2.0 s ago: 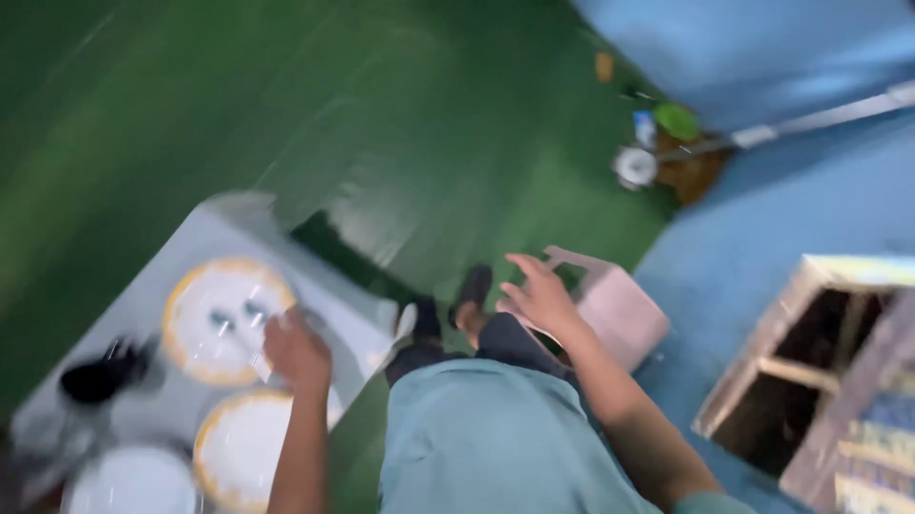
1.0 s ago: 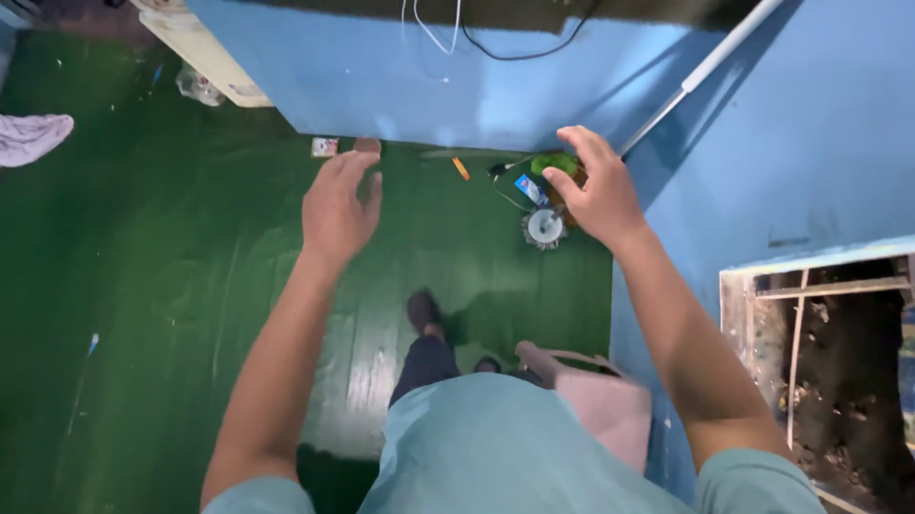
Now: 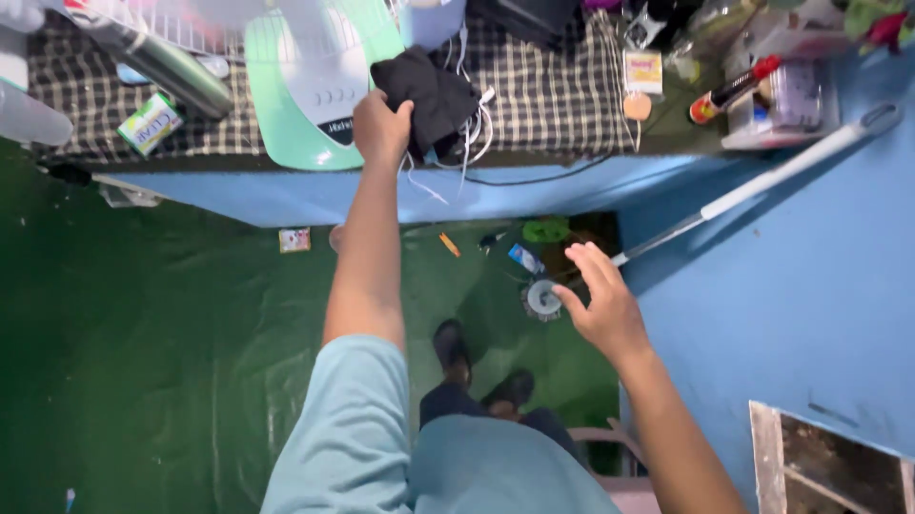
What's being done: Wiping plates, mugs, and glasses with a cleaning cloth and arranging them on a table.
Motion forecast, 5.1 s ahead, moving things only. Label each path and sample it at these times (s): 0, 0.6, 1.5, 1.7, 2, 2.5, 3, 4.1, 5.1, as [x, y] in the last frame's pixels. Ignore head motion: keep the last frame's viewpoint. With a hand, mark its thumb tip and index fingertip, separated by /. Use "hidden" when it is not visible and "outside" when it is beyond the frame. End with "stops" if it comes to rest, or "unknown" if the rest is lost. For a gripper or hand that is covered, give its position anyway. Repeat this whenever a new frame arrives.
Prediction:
black cleaning cloth: [427, 97] [473, 347] outside outside outside outside outside outside outside
left hand: [410, 100]/[384, 97] [480, 347]/[457, 333] outside outside outside outside outside outside outside
right hand: [557, 289]/[571, 251] [494, 388]/[477, 337] outside outside outside outside outside outside outside

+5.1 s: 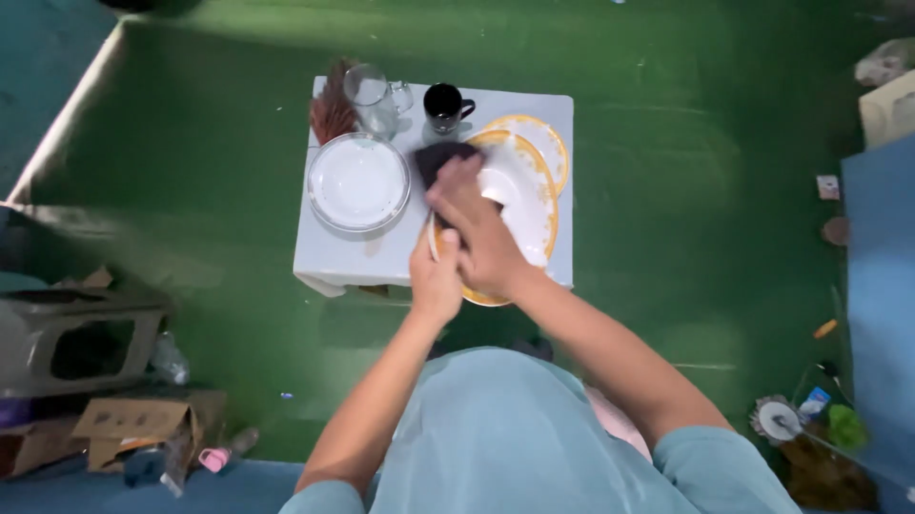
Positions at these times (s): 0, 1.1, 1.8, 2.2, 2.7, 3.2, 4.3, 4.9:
black cleaning cloth: [449, 173] [527, 148] [482, 166] [492, 186] [475, 191] [457, 191] [501, 154] [443, 201]
white plate with yellow rim: [495, 217] [497, 205] [485, 236] [478, 223] [476, 215] [451, 196] [471, 207] [456, 205]
left hand: [450, 230]/[443, 203] [464, 219]/[451, 184] [445, 248]/[439, 223] [435, 242]/[428, 215] [435, 237]/[424, 208] [422, 231]/[407, 195] [435, 229]/[427, 197] [427, 239]/[416, 205]
right hand: [458, 216]/[452, 168] [504, 207]/[507, 151] [474, 237]/[456, 186] [473, 248]/[464, 195] [462, 246]/[467, 192] [462, 243]/[456, 186] [472, 219]/[484, 162] [452, 249]/[449, 196]

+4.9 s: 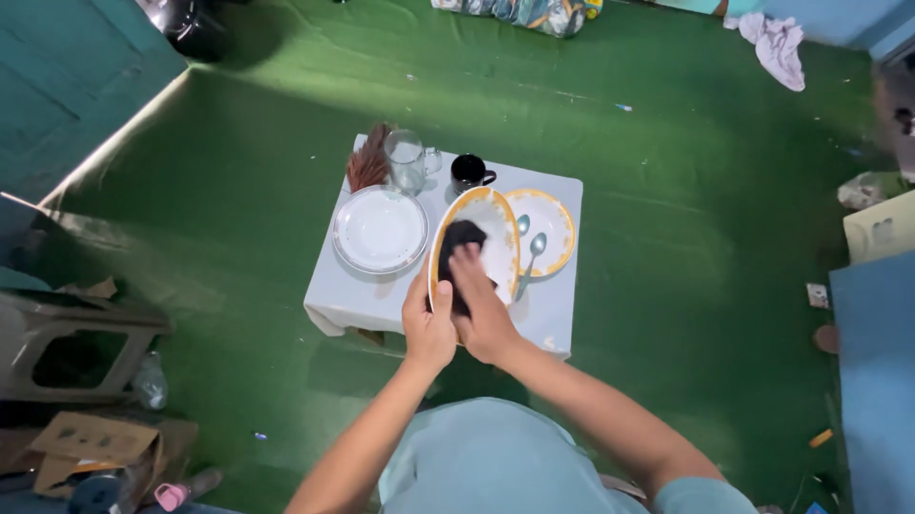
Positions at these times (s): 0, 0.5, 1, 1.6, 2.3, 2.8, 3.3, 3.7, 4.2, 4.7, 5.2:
black cleaning cloth: [460, 254] [441, 272] [452, 248] [467, 298] [516, 252] [471, 259] [478, 228] [464, 251] [458, 256] [462, 253] [444, 271]
white plate with yellow rim: [475, 257] [460, 251] [474, 269] [446, 271] [455, 300] [464, 258] [460, 271] [429, 254] [439, 269] [448, 281] [442, 265]
left hand: [444, 283]/[438, 253] [425, 273]/[420, 246] [441, 283]/[432, 254] [407, 272]/[398, 249] [412, 302]/[427, 299] [418, 281]/[436, 293] [429, 287]/[438, 300] [383, 272]/[406, 267] [406, 283]/[423, 287] [402, 292]/[414, 317] [377, 284]/[411, 284]
right hand: [463, 299]/[467, 250] [450, 307]/[441, 259] [452, 296]/[449, 247] [487, 332]/[471, 312] [491, 320]/[497, 271] [457, 312]/[465, 259] [454, 292]/[453, 237] [459, 294]/[456, 249] [462, 265]/[456, 232] [459, 260]/[458, 218] [442, 302]/[437, 262]

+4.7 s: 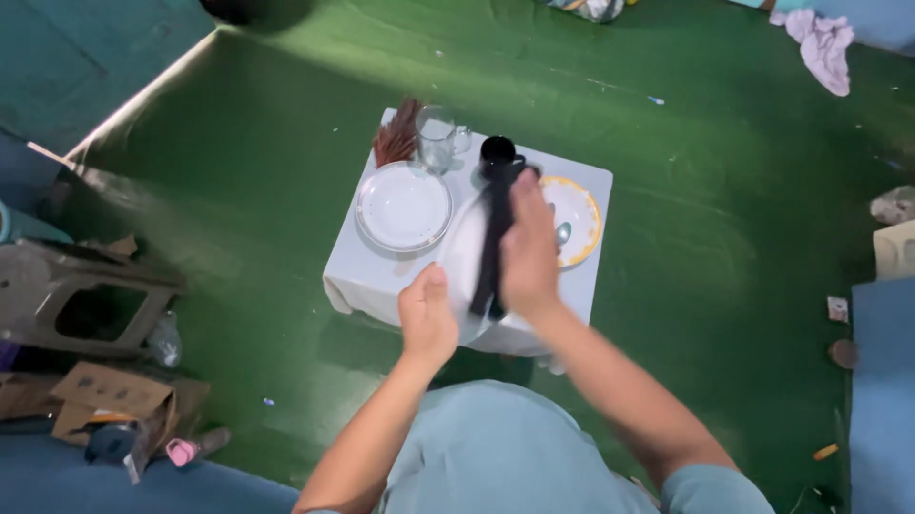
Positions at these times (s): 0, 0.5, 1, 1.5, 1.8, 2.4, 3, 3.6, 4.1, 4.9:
black cleaning cloth: [499, 236] [477, 253] [478, 265] [495, 270] [516, 242] [505, 242] [537, 230] [572, 260] [583, 256] [503, 230]
white plate with yellow rim: [479, 264] [473, 247] [491, 281] [459, 238] [493, 274] [485, 259] [513, 262] [489, 284] [473, 292] [513, 296]
left hand: [432, 271]/[441, 298] [407, 261]/[440, 264] [445, 284]/[448, 311] [397, 259]/[425, 270] [458, 278]/[454, 304] [461, 277]/[461, 302] [493, 301]/[489, 314] [509, 366]/[480, 340] [393, 313]/[423, 285] [456, 294]/[462, 256]
right hand: [496, 243]/[498, 200] [473, 284]/[471, 243] [484, 298]/[481, 254] [496, 308]/[495, 270] [514, 259]/[520, 209] [496, 282]/[505, 230] [526, 276]/[529, 223] [573, 244]/[523, 243] [548, 266]/[552, 248] [480, 271]/[483, 218]

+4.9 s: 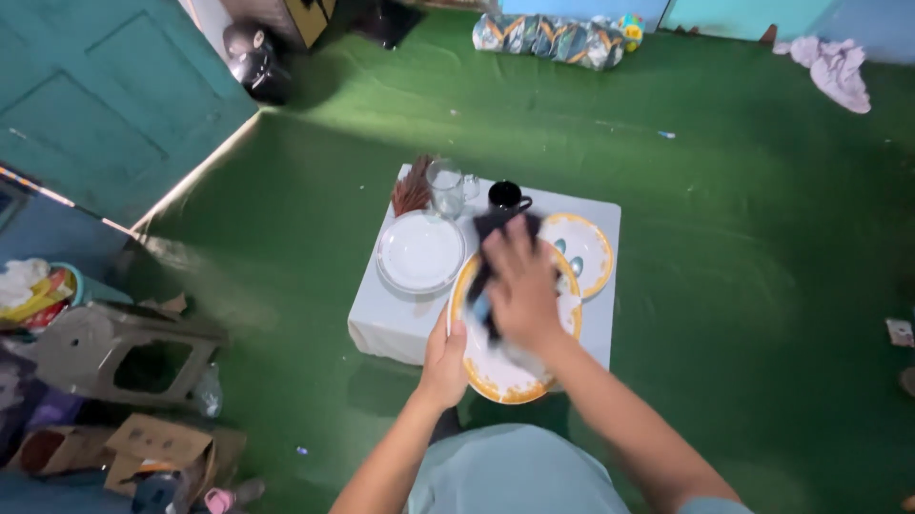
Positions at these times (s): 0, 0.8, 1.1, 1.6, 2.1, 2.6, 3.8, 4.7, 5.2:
black cleaning cloth: [502, 260] [490, 264] [502, 224] [452, 270] [488, 272] [504, 230] [506, 269] [492, 296] [510, 246]
white plate with yellow rim: [515, 321] [472, 269] [503, 288] [501, 298] [478, 271] [513, 299] [486, 282] [484, 293] [515, 314]
left hand: [460, 321]/[466, 286] [433, 300]/[427, 263] [460, 303]/[455, 267] [455, 305]/[457, 275] [433, 292]/[434, 261] [467, 304]/[465, 277] [446, 297]/[445, 268] [449, 306]/[448, 279] [474, 312]/[474, 285]
right hand: [484, 300]/[482, 249] [486, 314]/[478, 268] [475, 278]/[481, 230] [475, 293]/[460, 260] [493, 319]/[473, 284] [489, 270]/[499, 224] [492, 313]/[489, 268] [501, 332]/[493, 281] [486, 295]/[485, 245]

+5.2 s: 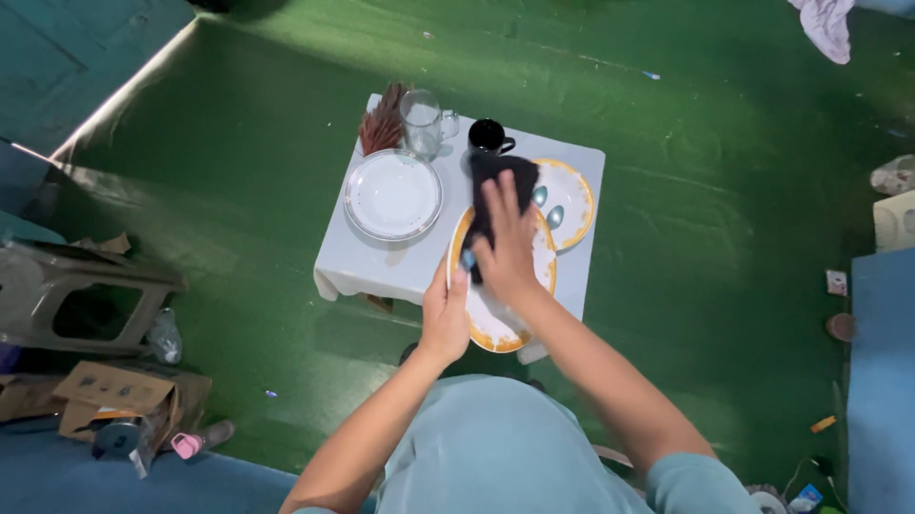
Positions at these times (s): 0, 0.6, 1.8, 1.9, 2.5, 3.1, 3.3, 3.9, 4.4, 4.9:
black cleaning cloth: [499, 200] [461, 258] [543, 298] [574, 310] [498, 280] [493, 260] [483, 268] [502, 267] [497, 264] [481, 264]
white plate with yellow rim: [502, 274] [481, 247] [512, 266] [512, 299] [492, 241] [484, 293] [479, 292] [469, 263] [491, 289] [448, 242]
left hand: [459, 272]/[458, 242] [441, 259]/[438, 231] [440, 255]/[438, 231] [452, 282]/[432, 240] [427, 269]/[438, 242] [439, 296]/[457, 263] [439, 295]/[451, 269] [428, 284]/[437, 268] [449, 295]/[457, 299] [398, 275]/[418, 267]
right hand: [471, 253]/[473, 199] [466, 305]/[461, 256] [549, 335]/[543, 301] [569, 338]/[573, 308] [495, 341]/[505, 273] [490, 275]/[481, 237] [486, 284]/[476, 242] [493, 311]/[492, 273] [499, 292]/[490, 250] [478, 302]/[490, 254]

